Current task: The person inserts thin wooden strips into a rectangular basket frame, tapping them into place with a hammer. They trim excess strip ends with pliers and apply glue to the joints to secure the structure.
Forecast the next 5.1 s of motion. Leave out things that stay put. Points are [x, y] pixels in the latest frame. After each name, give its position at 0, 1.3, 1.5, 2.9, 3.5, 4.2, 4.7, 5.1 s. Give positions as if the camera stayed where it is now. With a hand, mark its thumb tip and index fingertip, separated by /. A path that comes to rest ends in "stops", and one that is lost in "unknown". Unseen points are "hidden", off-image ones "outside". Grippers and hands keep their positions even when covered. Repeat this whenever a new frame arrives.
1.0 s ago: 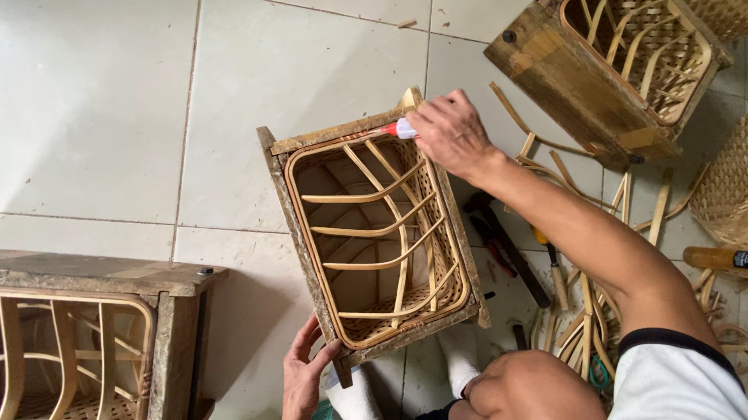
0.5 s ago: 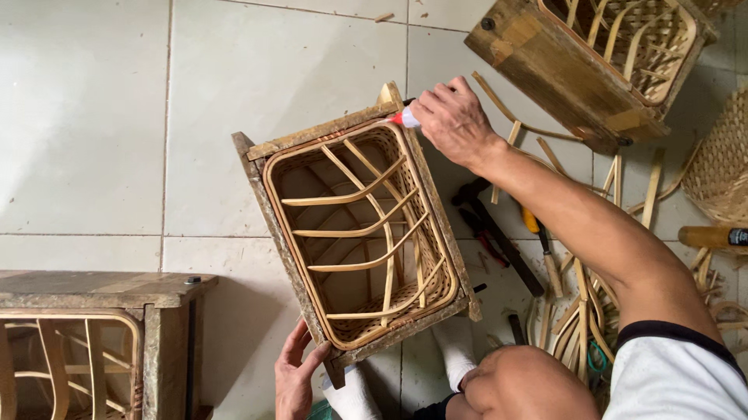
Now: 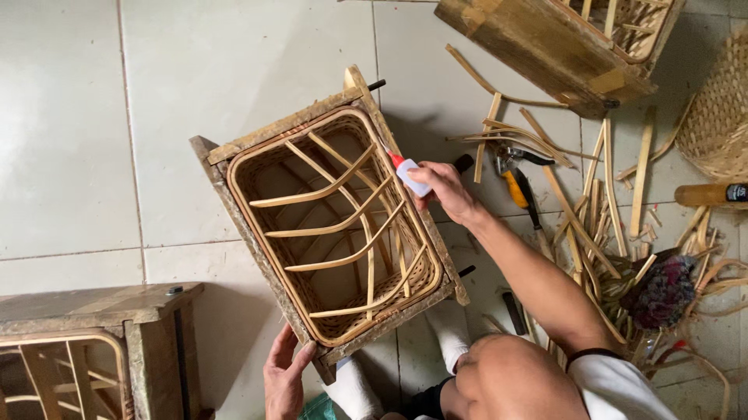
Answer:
small white glue bottle with red nozzle: [411, 176] [414, 181] [419, 195] [458, 278] [481, 291] [475, 272] [453, 292] [456, 292]
left hand: [312, 347]/[295, 321] [308, 349]/[291, 324] [308, 349]/[292, 322] [309, 348]/[296, 320] [333, 355]/[294, 321] [331, 355]/[295, 322] [335, 352]/[294, 318] [336, 350]/[297, 315]
right hand: [412, 171]/[409, 185] [416, 177]/[411, 191] [422, 191]/[418, 206] [461, 275]/[456, 286] [488, 305]/[483, 278] [489, 270]/[476, 257] [466, 301]/[454, 279] [472, 300]/[457, 279]

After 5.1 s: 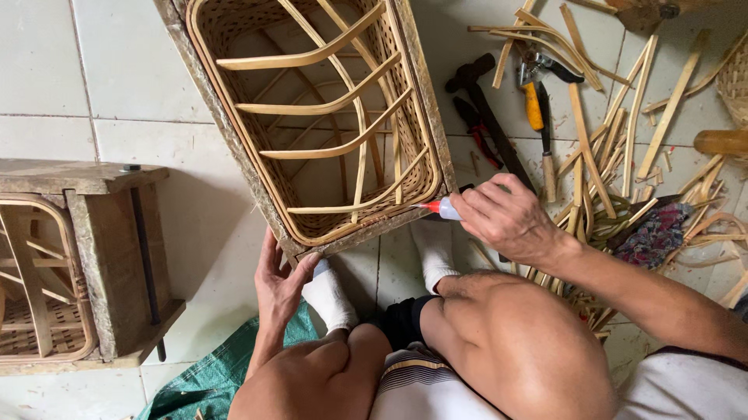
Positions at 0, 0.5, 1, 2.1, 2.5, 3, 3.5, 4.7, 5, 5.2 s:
small white glue bottle with red nozzle: [451, 208] [423, 213] [403, 209] [290, 164] [275, 152] [239, 80] [220, 14] outside outside outside
left hand: [315, 257]/[275, 219] [314, 251]/[276, 214] [313, 242]/[281, 207] [298, 219]/[284, 197] [300, 220]/[285, 198] [300, 220]/[287, 199] [301, 220]/[289, 198] [301, 231]/[284, 208] stops
right hand: [466, 219]/[455, 194] [437, 224]/[425, 200] [418, 220]/[401, 197] [297, 151]/[280, 148] [273, 139]/[267, 133] [236, 61]/[226, 59] outside outside outside outside

